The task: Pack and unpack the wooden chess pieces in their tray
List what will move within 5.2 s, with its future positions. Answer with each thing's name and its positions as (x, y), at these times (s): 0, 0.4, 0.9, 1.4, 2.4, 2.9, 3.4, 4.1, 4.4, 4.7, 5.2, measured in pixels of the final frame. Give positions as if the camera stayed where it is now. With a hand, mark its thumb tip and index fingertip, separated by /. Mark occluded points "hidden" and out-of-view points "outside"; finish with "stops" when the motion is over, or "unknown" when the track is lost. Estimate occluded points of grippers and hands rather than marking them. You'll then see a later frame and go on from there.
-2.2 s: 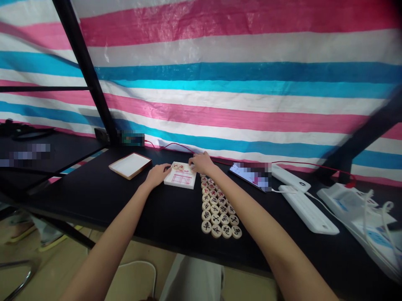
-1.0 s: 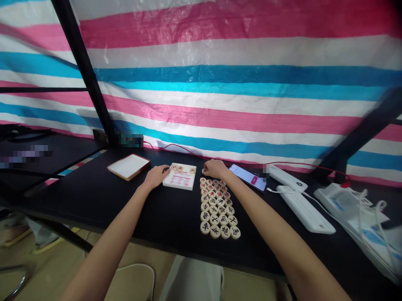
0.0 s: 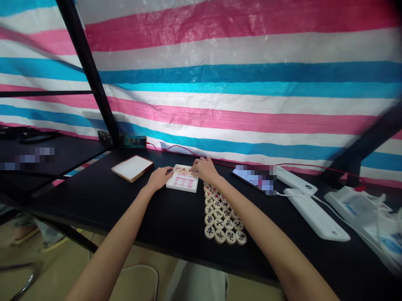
round wooden chess piece, red character: hidden hidden (214, 183) (213, 183) (196, 175) stops
round wooden chess piece, red character: (207, 182) (207, 182) (207, 182) (207, 182) hidden hidden hidden (207, 181) (208, 180) (198, 172) (195, 179)
right hand: (192, 171)/(191, 171) (195, 169)/(193, 169) (214, 185)/(212, 182) (213, 186)/(215, 183) (193, 173)/(196, 175) (194, 179)/(195, 178) (197, 176)/(196, 176) (210, 184)/(204, 181) (210, 182)/(208, 179) (198, 176)/(198, 172) (194, 181)/(194, 179)

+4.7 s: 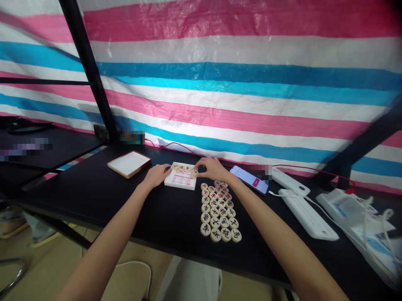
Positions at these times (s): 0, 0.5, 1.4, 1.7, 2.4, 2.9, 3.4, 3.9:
round wooden chess piece, red character: hidden hidden hidden hidden (217, 182) (211, 176) (194, 181) (193, 182)
right hand: (196, 175)/(196, 170) (192, 179)/(192, 177) (191, 180)/(194, 181) (193, 178)/(196, 179) (217, 184)/(214, 182) (212, 178)/(211, 176) (192, 184)/(192, 180) (194, 185)/(195, 186)

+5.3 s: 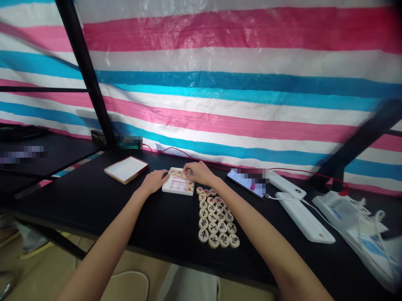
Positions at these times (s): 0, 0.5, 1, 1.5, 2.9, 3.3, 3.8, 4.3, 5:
round wooden chess piece, red character: hidden hidden hidden (213, 193) (187, 182) stops
round wooden chess piece, red character: (206, 192) (206, 192) (206, 192) (206, 192) (206, 192) (206, 192) (206, 192) (206, 192) (186, 186)
right hand: (188, 176)/(186, 172) (184, 180)/(185, 178) (188, 177)/(186, 179) (215, 192)/(210, 189) (186, 185)/(187, 186) (187, 185)/(186, 185) (205, 187)/(202, 185) (207, 195)/(205, 190) (185, 189)/(184, 185)

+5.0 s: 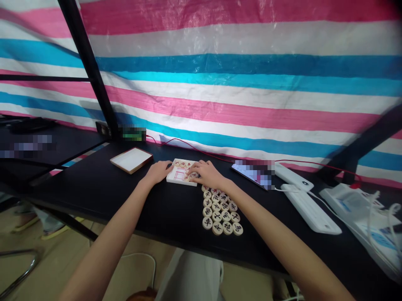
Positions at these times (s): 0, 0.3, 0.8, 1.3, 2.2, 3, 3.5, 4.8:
round wooden chess piece, red character: hidden hidden hidden (202, 179) (183, 167) stops
round wooden chess piece, red character: (205, 188) (205, 188) (205, 188) (205, 188) (205, 188) (205, 188) (205, 188) (184, 171)
right hand: (189, 179)/(188, 175) (188, 180)/(186, 180) (193, 178)/(192, 179) (203, 181)/(202, 178) (183, 169)/(182, 165) (187, 168)/(184, 166) (208, 187)/(201, 180) (183, 173)/(182, 173)

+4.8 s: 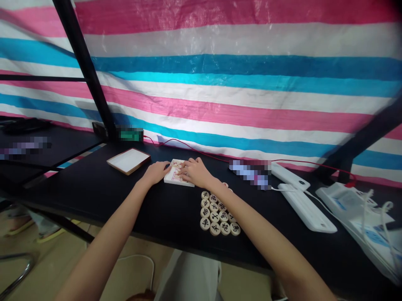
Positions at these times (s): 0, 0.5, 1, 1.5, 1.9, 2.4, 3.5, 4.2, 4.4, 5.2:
round wooden chess piece, red character: hidden hidden (221, 190) (212, 178) (179, 173) (177, 177) stops
round wooden chess piece, red character: hidden hidden (224, 184) hidden hidden hidden (222, 183) (174, 165) stops
right hand: (180, 174)/(179, 174) (184, 174)/(182, 172) (222, 190)/(215, 186) (211, 180)/(208, 176) (178, 177)/(178, 172) (181, 179)/(179, 181) (222, 185)/(219, 183) (172, 166)/(172, 162) (174, 167)/(174, 165) (173, 163)/(172, 165)

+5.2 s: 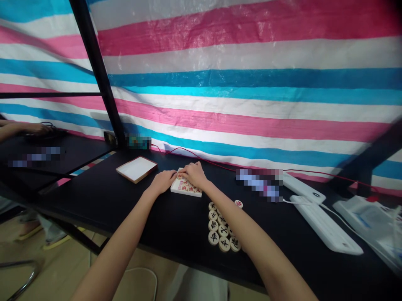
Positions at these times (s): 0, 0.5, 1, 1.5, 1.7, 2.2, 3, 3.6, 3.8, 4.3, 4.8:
round wooden chess piece, red character: (221, 202) (221, 202) (221, 202) (221, 202) (220, 201) (215, 202) (184, 179) (181, 180) stops
right hand: (180, 172)/(179, 174) (180, 175)/(184, 179) (184, 175)/(184, 176) (223, 204)/(218, 200) (224, 205)/(216, 198) (220, 205)/(213, 199) (186, 182)/(187, 177) (180, 183)/(182, 184) (180, 184)/(180, 183) (201, 181)/(196, 179) (239, 206)/(232, 202)

